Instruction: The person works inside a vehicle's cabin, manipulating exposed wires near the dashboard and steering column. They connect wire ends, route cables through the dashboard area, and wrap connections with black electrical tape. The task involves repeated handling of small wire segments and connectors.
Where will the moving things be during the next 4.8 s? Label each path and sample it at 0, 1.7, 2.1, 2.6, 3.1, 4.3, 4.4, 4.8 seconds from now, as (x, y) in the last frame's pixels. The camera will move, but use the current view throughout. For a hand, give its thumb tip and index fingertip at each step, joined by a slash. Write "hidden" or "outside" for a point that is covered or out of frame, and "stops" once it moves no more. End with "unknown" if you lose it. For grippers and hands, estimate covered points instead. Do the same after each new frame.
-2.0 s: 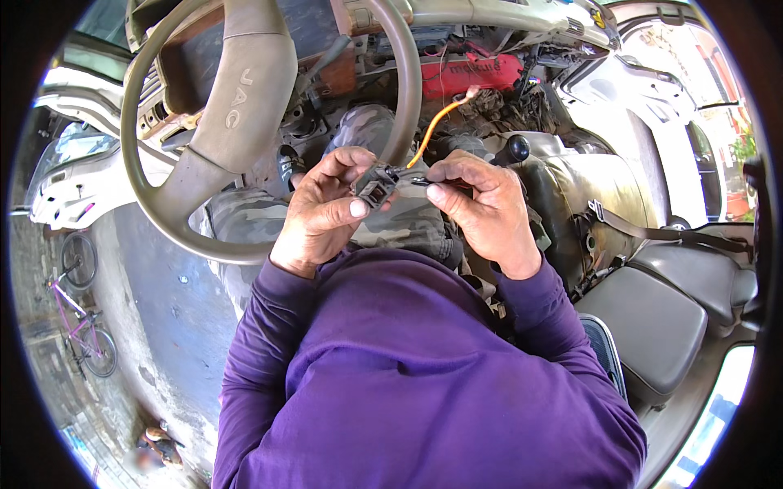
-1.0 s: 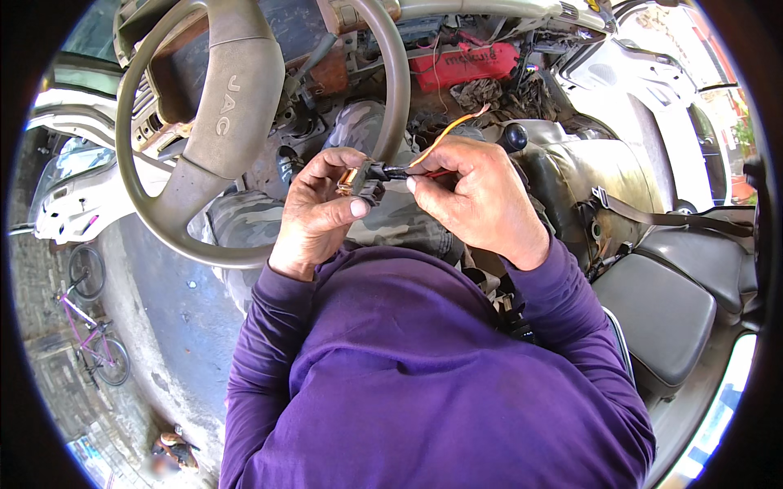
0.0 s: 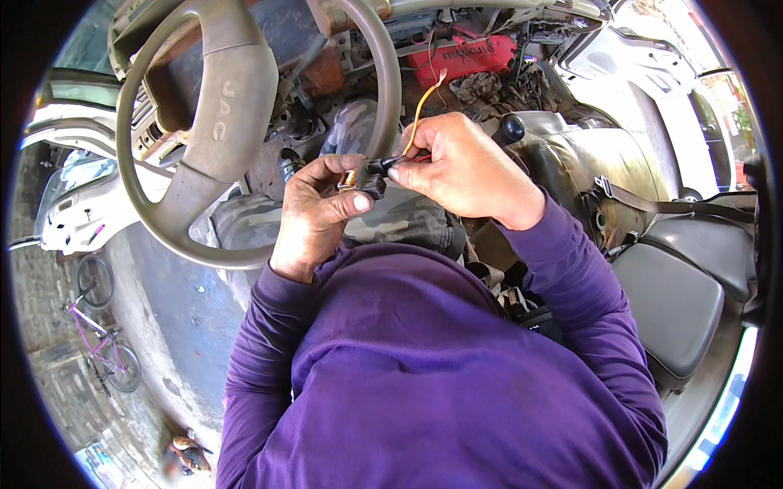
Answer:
switch with orange and red wires: (367, 178) (389, 190) (392, 194) (393, 195) (394, 194) (392, 164) (395, 162) (399, 161)
left hand: (370, 202)/(359, 161) (388, 214)/(378, 175) (393, 210)/(391, 178) (405, 213)/(391, 178) (405, 206)/(392, 177) (387, 201)/(387, 134) (393, 197)/(395, 133) (398, 179)/(401, 128)
right hand: (400, 175)/(406, 173) (419, 189)/(420, 184) (418, 189)/(413, 182) (432, 187)/(426, 179) (424, 186)/(424, 185) (415, 174)/(411, 148) (417, 174)/(413, 150) (418, 169)/(413, 152)

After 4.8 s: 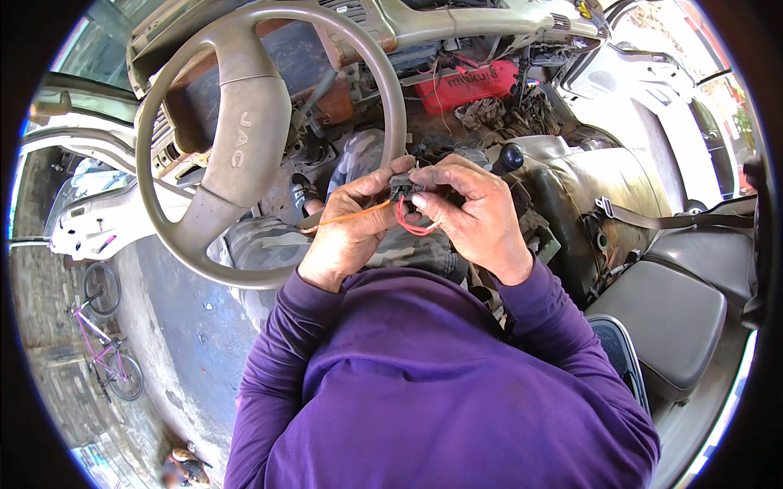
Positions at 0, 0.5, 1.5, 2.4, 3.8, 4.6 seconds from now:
switch with orange and red wires: (405, 191) (405, 194) (425, 199) (363, 114) (316, 153) (319, 184)
thin pale wire: hidden hidden hidden (507, 161) (480, 204) (528, 178)
left hand: (404, 207)/(407, 159) (394, 200)/(408, 181) (414, 204)/(423, 199) (353, 121)/(364, 95) (300, 160)/(325, 144) (326, 192)/(320, 176)
right hand: (423, 198)/(418, 183) (425, 191)/(419, 179) (438, 160)/(432, 169) (644, 275)/(646, 280) (530, 219)/(530, 220) (559, 218)/(564, 208)

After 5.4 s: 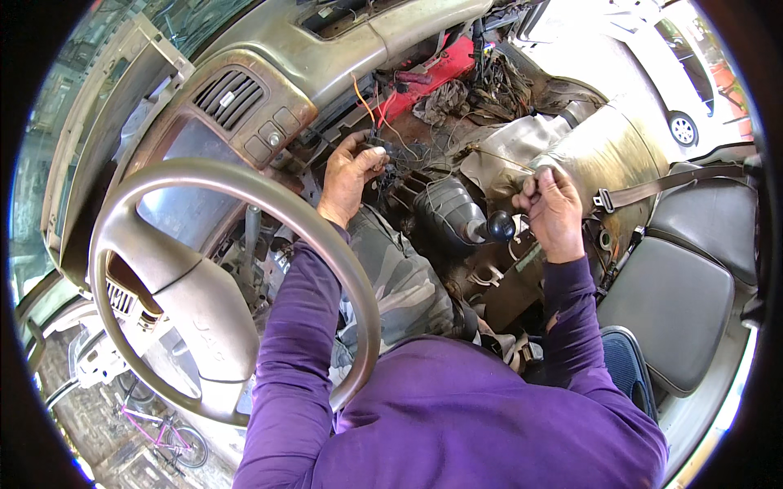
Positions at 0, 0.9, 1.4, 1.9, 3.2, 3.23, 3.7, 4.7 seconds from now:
switch with orange and red wires: (374, 147) (374, 152) (372, 156) (376, 138) (372, 133) (371, 134) (371, 132) (302, 303)
thin pale wire: (504, 163) (465, 218) (454, 270) (413, 85) (403, 106) (402, 106) (403, 104) (591, 228)
left hand: (376, 149)/(375, 134) (386, 160)/(377, 139) (385, 168)/(375, 147) (390, 148)/(378, 129) (385, 143)/(371, 120) (384, 143)/(371, 120) (382, 144)/(370, 121) (298, 321)/(307, 305)
right hand: (547, 171)/(536, 175) (603, 147)/(590, 136) (531, 282)/(510, 264) (438, 72)/(432, 63) (411, 72)/(414, 72) (411, 72)/(413, 72) (409, 79)/(412, 79) (591, 170)/(581, 164)

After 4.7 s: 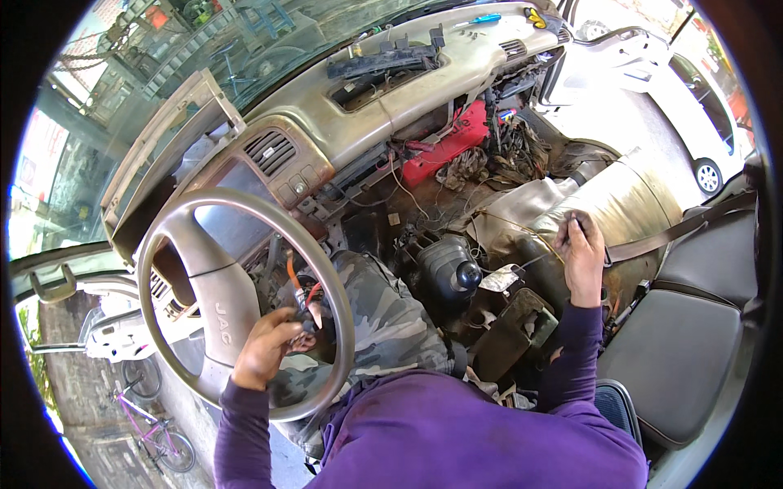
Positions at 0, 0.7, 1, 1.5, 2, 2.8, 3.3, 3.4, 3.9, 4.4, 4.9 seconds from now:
switch with orange and red wires: (303, 317) (202, 318) (219, 183) (275, 143) (282, 153) (299, 188) (275, 166) (277, 169) (300, 177) (285, 163) (358, 84)
thin pale wire: (532, 259) (532, 282) hidden hidden hidden hidden hidden hidden hidden hidden hidden
small white wiring connector: hidden hidden hidden hidden hidden hidden (351, 78) (351, 78) (351, 78) (352, 87) (398, 55)
left hand: (296, 329)/(308, 321) (192, 349)/(216, 290) (213, 187)/(242, 175) (269, 152)/(267, 116) (272, 163)/(267, 127) (286, 213)/(297, 170) (277, 199)/(276, 159) (281, 199)/(280, 159) (298, 204)/(295, 164) (292, 185)/(280, 151) (365, 98)/(357, 98)
right hand: (573, 220)/(565, 215) (566, 218)/(562, 217) (489, 142)/(495, 128) (666, 304)/(665, 311) (611, 308)/(621, 315) (653, 368)/(672, 342) (650, 366)/(671, 341) unknown

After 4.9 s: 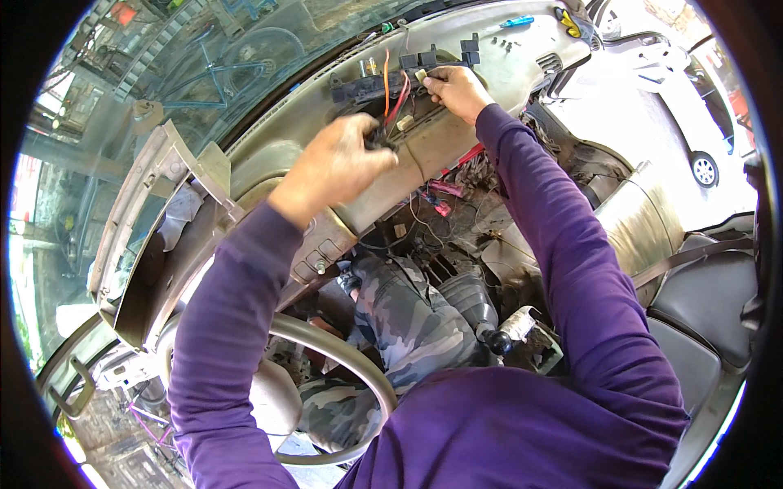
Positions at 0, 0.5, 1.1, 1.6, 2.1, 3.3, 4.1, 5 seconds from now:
switch with orange and red wires: (380, 136) (383, 122) (288, 111) (292, 120) (297, 130) stops
dark metal pliers: (618, 339) (618, 339) (618, 339) (618, 339) (618, 339) (618, 339) (618, 339) (636, 331)
small white wiring connector: (421, 76) (412, 89) (408, 89) (406, 102) (383, 116) (375, 121) hidden (392, 118)
left hand: (391, 159)/(376, 146) (383, 125)/(387, 124) (289, 125)/(278, 118) (325, 100)/(316, 81) (375, 99)/(378, 96) (377, 107)/(378, 111) (354, 101)/(362, 107) (383, 108)/(392, 109)
right hand: (421, 81)/(421, 80) (417, 94)/(410, 89) (417, 91)/(411, 92) (420, 102)/(412, 104) (468, 91)/(454, 72) (595, 335)/(599, 331) (629, 338)/(631, 338) (629, 334)/(622, 337)

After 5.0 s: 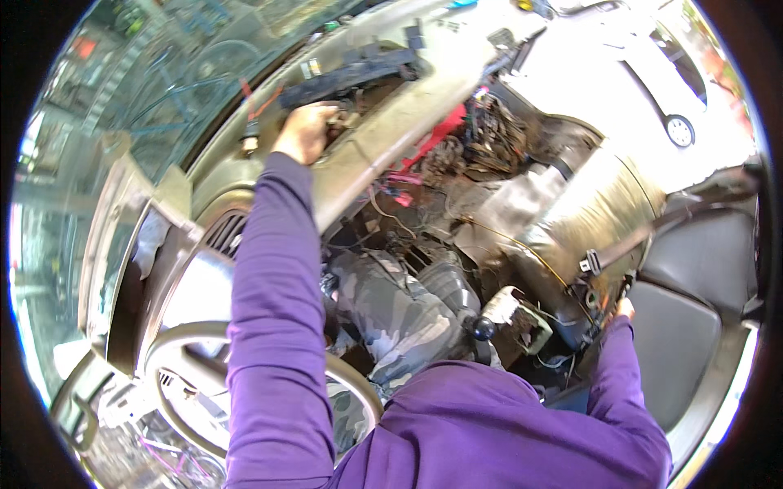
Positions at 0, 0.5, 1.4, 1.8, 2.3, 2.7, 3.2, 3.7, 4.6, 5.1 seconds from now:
dark metal pliers: (624, 293) (675, 207) (386, 108) (384, 101) (378, 96) (394, 105) (390, 105) stops
small white wiring connector: (338, 115) (338, 109) (345, 104) (343, 108) (339, 107) (345, 109) (346, 110) (347, 110) (354, 103) (344, 106)
left hand: (330, 106)/(339, 106) (339, 111)/(345, 104) (343, 109)/(353, 104) (347, 114)/(358, 106) (344, 112)/(356, 100) (343, 111)/(355, 99) (344, 110)/(355, 98) (344, 111)/(355, 97) (348, 103)/(360, 91) (339, 95)/(356, 89)
right hand: (618, 297)/(611, 301) (687, 234)/(681, 222) (379, 114)/(395, 123) (376, 105)/(397, 108) (384, 109)/(407, 109) (391, 113)/(414, 121) (382, 107)/(407, 115) (375, 108)/(401, 118) (399, 118)/(416, 116) (401, 114)/(412, 108)

